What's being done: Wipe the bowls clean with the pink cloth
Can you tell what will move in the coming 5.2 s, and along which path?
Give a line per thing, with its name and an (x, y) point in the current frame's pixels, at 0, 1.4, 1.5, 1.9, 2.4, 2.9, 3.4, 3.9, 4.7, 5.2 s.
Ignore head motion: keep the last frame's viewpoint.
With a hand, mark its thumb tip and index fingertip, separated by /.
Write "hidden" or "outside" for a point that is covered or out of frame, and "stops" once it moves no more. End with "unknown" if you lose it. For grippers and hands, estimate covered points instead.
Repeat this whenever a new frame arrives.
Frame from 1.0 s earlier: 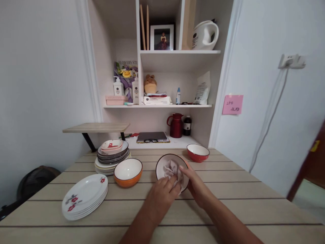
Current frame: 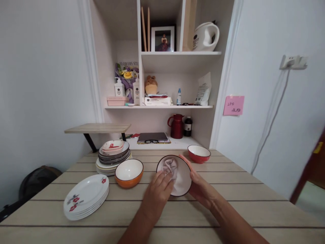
orange bowl with white inside: (174, 175) (175, 177) (174, 177) (174, 177) (162, 172) (163, 174) (169, 175) (174, 177) (173, 173) (172, 171)
pale pink cloth: (169, 169) (169, 172) (169, 172) (169, 173) (159, 173) (160, 176) (167, 175) (171, 178) (168, 173) (167, 170)
left hand: (170, 186)/(174, 183) (170, 186)/(173, 184) (170, 185)/(172, 183) (170, 185)/(172, 185) (159, 186)/(167, 180) (163, 189)/(170, 182) (173, 193)/(181, 187) (171, 191)/(177, 188) (171, 191)/(177, 184) (168, 188)/(177, 182)
right hand: (191, 170)/(179, 156) (184, 168)/(178, 159) (186, 168)/(177, 159) (185, 166)/(174, 164) (176, 170)/(173, 164) (172, 180)/(171, 164) (175, 175)/(177, 163) (181, 176)/(176, 164) (180, 174)/(178, 156) (183, 174)/(181, 154)

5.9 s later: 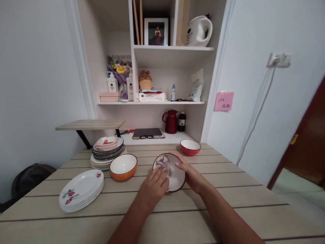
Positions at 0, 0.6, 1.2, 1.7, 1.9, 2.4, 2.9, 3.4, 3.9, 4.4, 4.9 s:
orange bowl with white inside: (170, 171) (160, 164) (172, 173) (159, 162) (160, 163) (169, 173) (166, 169) (160, 166) (170, 172) (164, 165) (160, 165)
pale pink cloth: (164, 167) (156, 163) (166, 168) (156, 162) (157, 163) (163, 167) (161, 165) (160, 165) (162, 165) (164, 164) (161, 165)
left hand: (167, 183)/(168, 181) (159, 178)/(164, 174) (169, 186)/(172, 182) (158, 177)/(163, 171) (162, 179)/(168, 171) (167, 183)/(172, 180) (164, 181)/(168, 178) (166, 182)/(171, 174) (160, 180)/(170, 174) (158, 173)/(150, 157) (158, 172)/(152, 158)
right hand: (175, 163)/(170, 154) (167, 171)/(168, 151) (177, 164)/(171, 153) (167, 173)/(167, 151) (167, 167)/(168, 151) (173, 162)/(168, 155) (181, 162)/(172, 151) (168, 164)/(165, 153) (174, 161)/(169, 156) (168, 165)/(165, 164) (164, 169)/(168, 159)

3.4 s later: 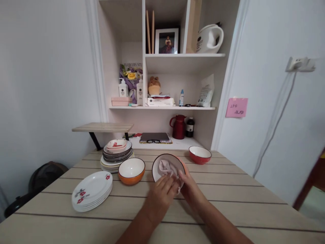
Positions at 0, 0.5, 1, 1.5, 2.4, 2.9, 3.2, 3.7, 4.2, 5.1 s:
orange bowl with white inside: (169, 172) (179, 179) (172, 172) (168, 171) (171, 182) (168, 179) (168, 180) (169, 179) (166, 176) (168, 176)
pale pink cloth: (169, 171) (171, 171) (173, 170) (169, 171) (174, 181) (171, 181) (169, 181) (170, 186) (167, 183) (169, 181)
left hand: (175, 190)/(180, 182) (169, 187)/(179, 181) (167, 179)/(159, 162) (167, 178)/(160, 163) (170, 187)/(161, 164) (165, 178)/(162, 164) (163, 177)/(163, 165) (165, 179)/(161, 164) (161, 174)/(160, 166) (163, 175)/(158, 165)
right hand: (177, 171)/(174, 159) (184, 168)/(178, 162) (177, 171)/(173, 170) (172, 176)/(176, 165) (179, 179)/(178, 169) unknown

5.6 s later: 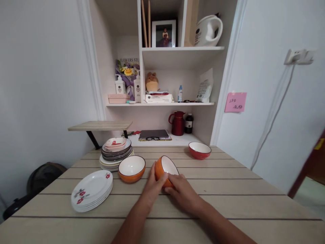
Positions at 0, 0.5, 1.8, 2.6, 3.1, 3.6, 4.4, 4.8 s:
right hand: (168, 190)/(163, 187) (173, 196)/(162, 182) (167, 187)/(165, 187) (173, 190)/(162, 183) (166, 192)/(161, 185) (173, 191)/(164, 185) (174, 193)/(163, 183) (165, 188)/(165, 187)

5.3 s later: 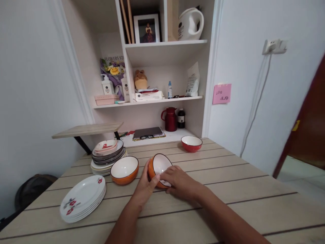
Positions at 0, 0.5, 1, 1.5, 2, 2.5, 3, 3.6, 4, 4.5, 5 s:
left hand: (158, 173)/(150, 159) (155, 169)/(148, 159) (158, 171)/(150, 159) (158, 170)/(146, 159) (154, 169)/(148, 159) (155, 169)/(145, 160) (155, 171)/(146, 160) (153, 171)/(145, 160) (152, 170)/(146, 160) (149, 168)/(144, 159) (154, 170)/(146, 160)
right hand: (168, 192)/(159, 182) (161, 190)/(157, 185) (165, 195)/(156, 184) (160, 189)/(157, 185) (167, 188)/(157, 181) (163, 188)/(155, 183) (161, 190)/(154, 184) (161, 187)/(156, 183) (158, 192)/(152, 183) (160, 186)/(157, 183) (157, 189)/(154, 184)

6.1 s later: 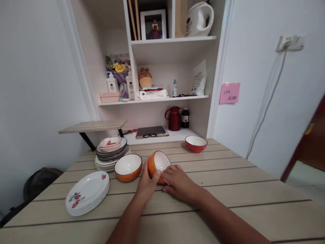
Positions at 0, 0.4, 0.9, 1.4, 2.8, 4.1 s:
left hand: (158, 169)/(150, 158) (158, 168)/(149, 158) (154, 166)/(150, 158) (165, 174)/(152, 157) (158, 168)/(151, 158) (157, 167)/(149, 158)
right hand: (163, 190)/(158, 181) (165, 186)/(160, 181) (165, 190)/(159, 183) (162, 177)/(164, 182) (165, 192)/(160, 184) (168, 186)/(161, 181)

